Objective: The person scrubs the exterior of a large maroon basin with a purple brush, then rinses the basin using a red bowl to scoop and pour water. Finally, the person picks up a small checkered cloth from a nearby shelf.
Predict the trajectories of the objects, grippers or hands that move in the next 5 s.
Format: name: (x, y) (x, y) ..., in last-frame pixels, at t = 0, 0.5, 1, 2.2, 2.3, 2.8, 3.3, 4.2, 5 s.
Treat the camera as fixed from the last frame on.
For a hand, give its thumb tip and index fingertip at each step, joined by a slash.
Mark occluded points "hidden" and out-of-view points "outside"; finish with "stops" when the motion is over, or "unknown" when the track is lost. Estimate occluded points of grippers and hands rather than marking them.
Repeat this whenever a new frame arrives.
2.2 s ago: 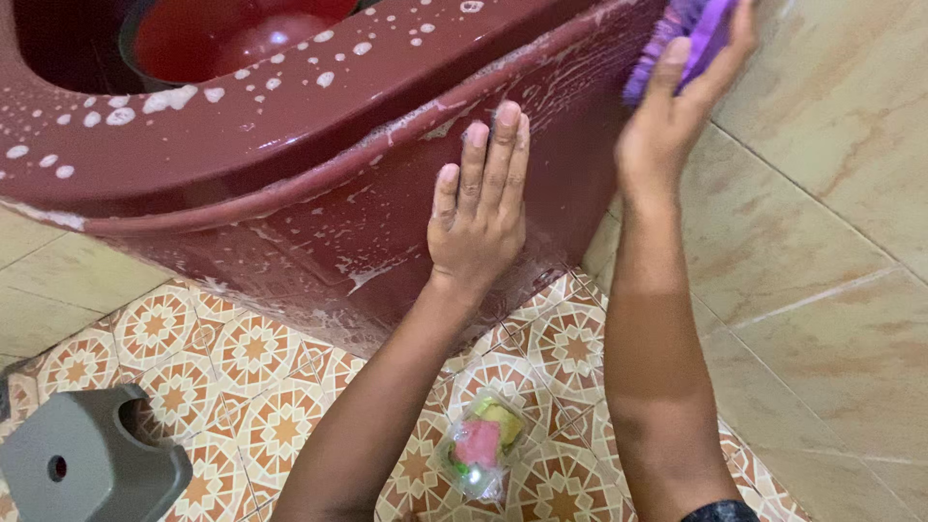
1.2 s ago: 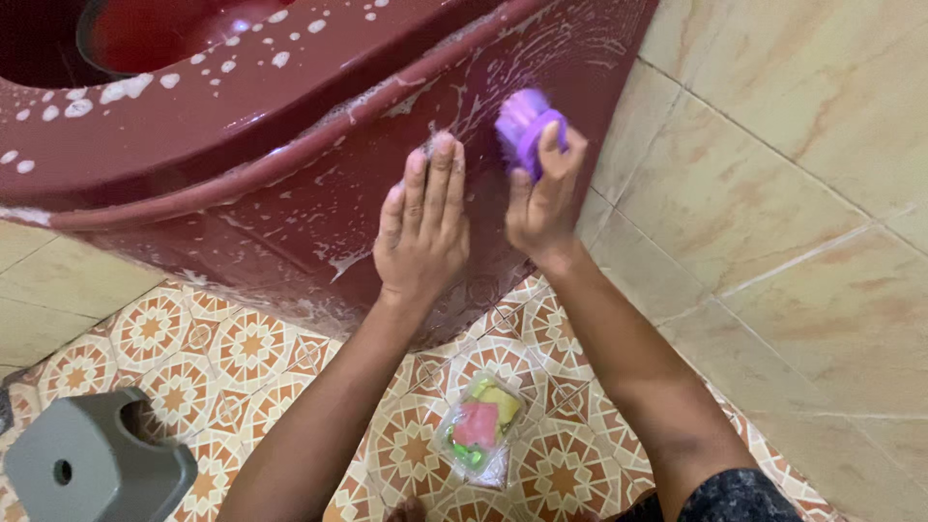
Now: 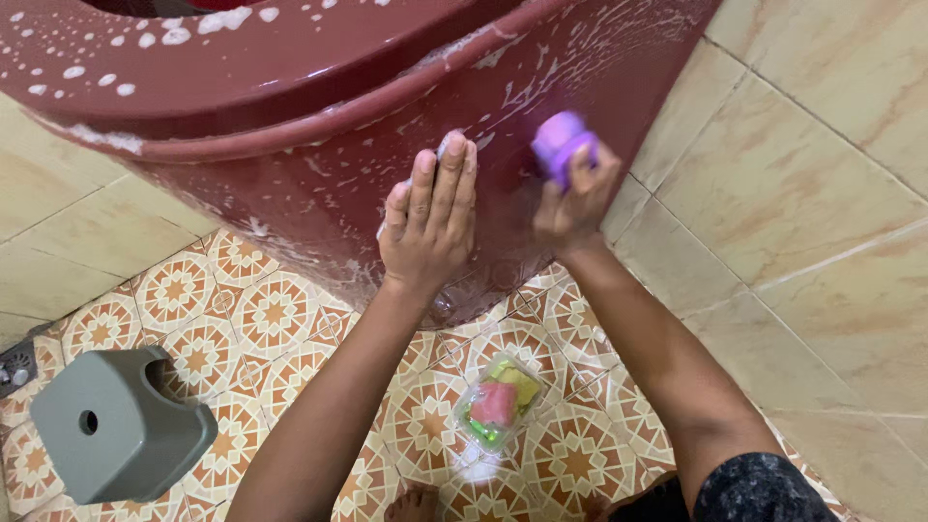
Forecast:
purple scrub brush: (564, 148) (524, 186) (512, 198) (475, 211) (439, 232) (435, 243) (459, 212) (590, 127) (591, 111)
left hand: (456, 197)/(463, 142) (441, 221)/(433, 176) (427, 234)/(412, 206) (407, 262)/(388, 239) (402, 265)/(382, 244) (377, 269)/(359, 246) (381, 267)/(366, 242) (429, 225)/(423, 184) (476, 212)/(490, 164)
right hand: (551, 177)/(577, 143) (518, 205)/(545, 178) (502, 218)/(514, 205) (467, 234)/(476, 233) (438, 252)/(437, 249) (430, 261)/(425, 263) (466, 232)/(456, 232) (573, 155)/(625, 119) (574, 139)/(633, 92)

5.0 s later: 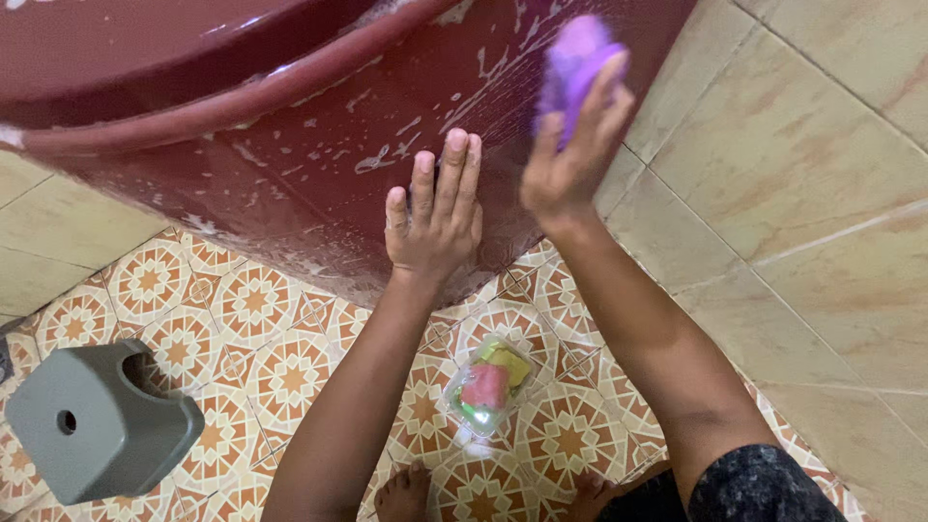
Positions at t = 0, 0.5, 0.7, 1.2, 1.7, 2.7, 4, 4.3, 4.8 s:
purple scrub brush: (579, 75) (642, 41) (599, 45) (643, 50) (645, 78) (642, 79) (569, 171) (527, 253) (487, 381)
left hand: (455, 193)/(467, 140) (466, 191)/(478, 134) (477, 183)/(486, 129) (501, 169)/(519, 116) (507, 161)/(527, 110) (525, 182)/(533, 138) (468, 252)/(461, 221) (474, 326)/(480, 296) (456, 388)/(451, 355)
right hand: (560, 109)/(625, 52) (627, 67)/(691, 22) (600, 91)/(652, 29) (642, 68)/(694, 33) (642, 93)/(691, 59) (630, 95)/(687, 65) (548, 195)/(597, 169) (538, 269)/(523, 259) (507, 392)/(467, 371)

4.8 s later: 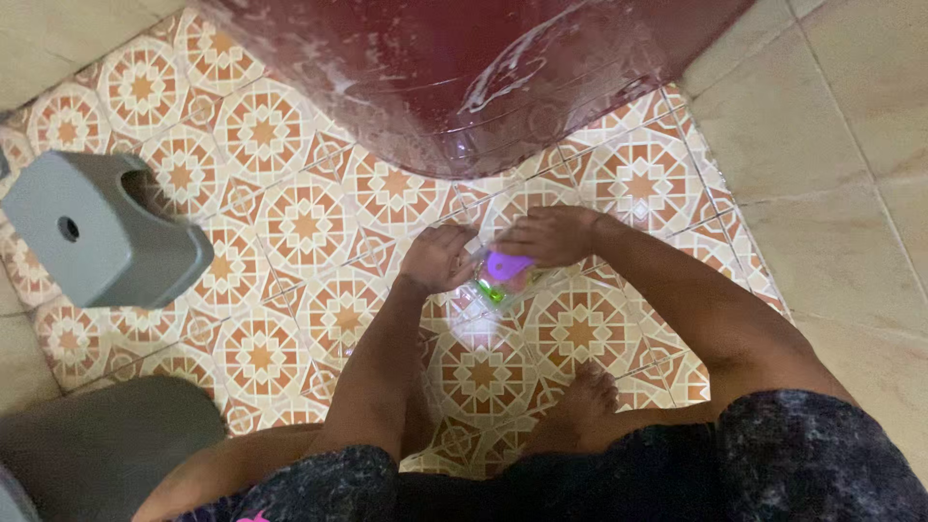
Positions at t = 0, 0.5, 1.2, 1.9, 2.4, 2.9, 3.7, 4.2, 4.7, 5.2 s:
purple scrub brush: (509, 262) (496, 287) (510, 264) (546, 246) (577, 98) outside (568, 88) (603, 54) (665, 6) outside
left hand: (475, 263)/(474, 229) (477, 304)/(477, 251) (493, 283)/(499, 229) (528, 191)/(547, 171) (515, 98)/(530, 41) (522, 82)/(530, 13) (530, 96)/(531, 43) (543, 81)/(560, 26) (593, 61)/outside (604, 43)/outside
right hand: (528, 277)/(490, 249) (521, 292)/(486, 273) (534, 274)/(505, 255) (570, 257)/(543, 231) (570, 135)/(599, 99) (658, 30)/outside (563, 104)/(596, 83) (593, 69)/(652, 30) (680, 19)/outside outside

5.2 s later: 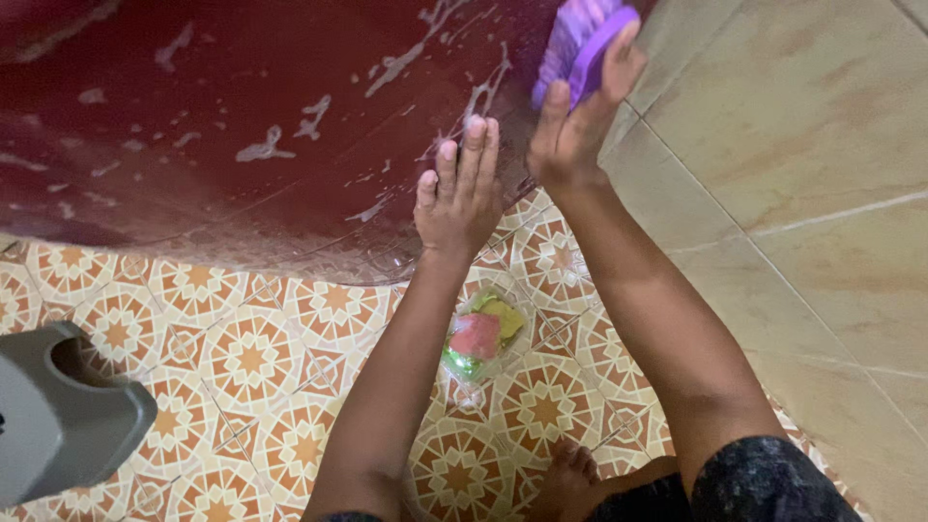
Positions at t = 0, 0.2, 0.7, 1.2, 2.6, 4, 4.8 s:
purple scrub brush: (583, 51) (629, 35) (623, 41) (604, 78) (567, 152) (449, 240) (472, 211)
left hand: (479, 170)/(486, 123) (481, 166)/(493, 118) (476, 170)/(485, 126) (475, 187)/(488, 148) (461, 222)/(439, 209) (419, 238)/(388, 232) (391, 257)/(357, 251)
right hand: (568, 86)/(628, 41) (623, 42)/(678, 10) (617, 56)/(670, 26) (594, 98)/(651, 72) (574, 148)/(601, 147) (456, 256)/(455, 251) (464, 225)/(480, 211)

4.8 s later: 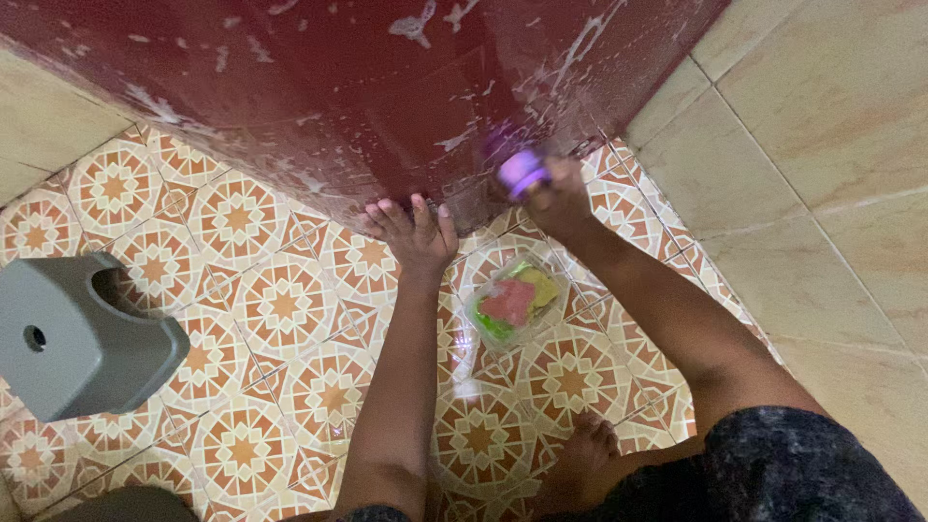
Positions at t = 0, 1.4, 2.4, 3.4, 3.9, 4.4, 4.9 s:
purple scrub brush: (522, 173) (467, 236) (472, 215) (525, 182) (514, 208) (530, 197) (580, 144)
left hand: (441, 208)/(414, 195) (412, 219)/(378, 209) (382, 226)/(345, 208) (423, 220)/(392, 210) (472, 212)/(451, 196) (494, 209)/(481, 189) (488, 210)/(482, 189)
right hand: (512, 187)/(531, 172) (474, 230)/(485, 240) (458, 215)/(514, 212) (508, 195)/(557, 187) (520, 194)/(544, 195) (541, 184)/(557, 184) (573, 151)/(615, 145)

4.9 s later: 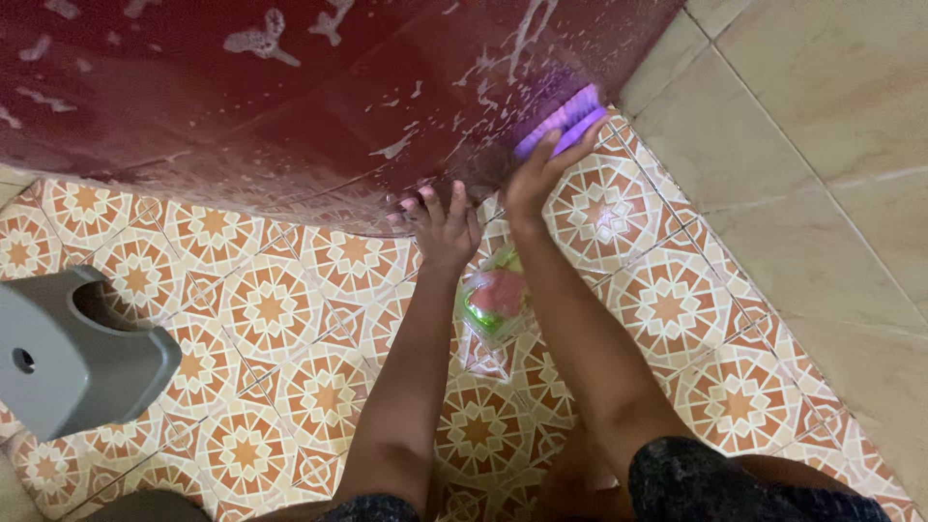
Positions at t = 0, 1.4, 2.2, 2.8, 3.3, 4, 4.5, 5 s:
purple scrub brush: (563, 125) (553, 157) (597, 124) (631, 74) (613, 89) outside (543, 4) (516, 26)
left hand: (468, 202)/(458, 182) (493, 180)/(487, 158) (495, 186)/(495, 159) (488, 189)/(493, 158) (460, 191)/(436, 179) (426, 172)/(377, 161) (392, 156)/(318, 131) (374, 150)/(320, 109)
right hand: (555, 135)/(603, 122) (562, 140)/(571, 139) (605, 110)/(584, 112) (626, 80)/(676, 67) (613, 86)/(666, 73) outside (516, 69)/outside (498, 91)/(575, 22)

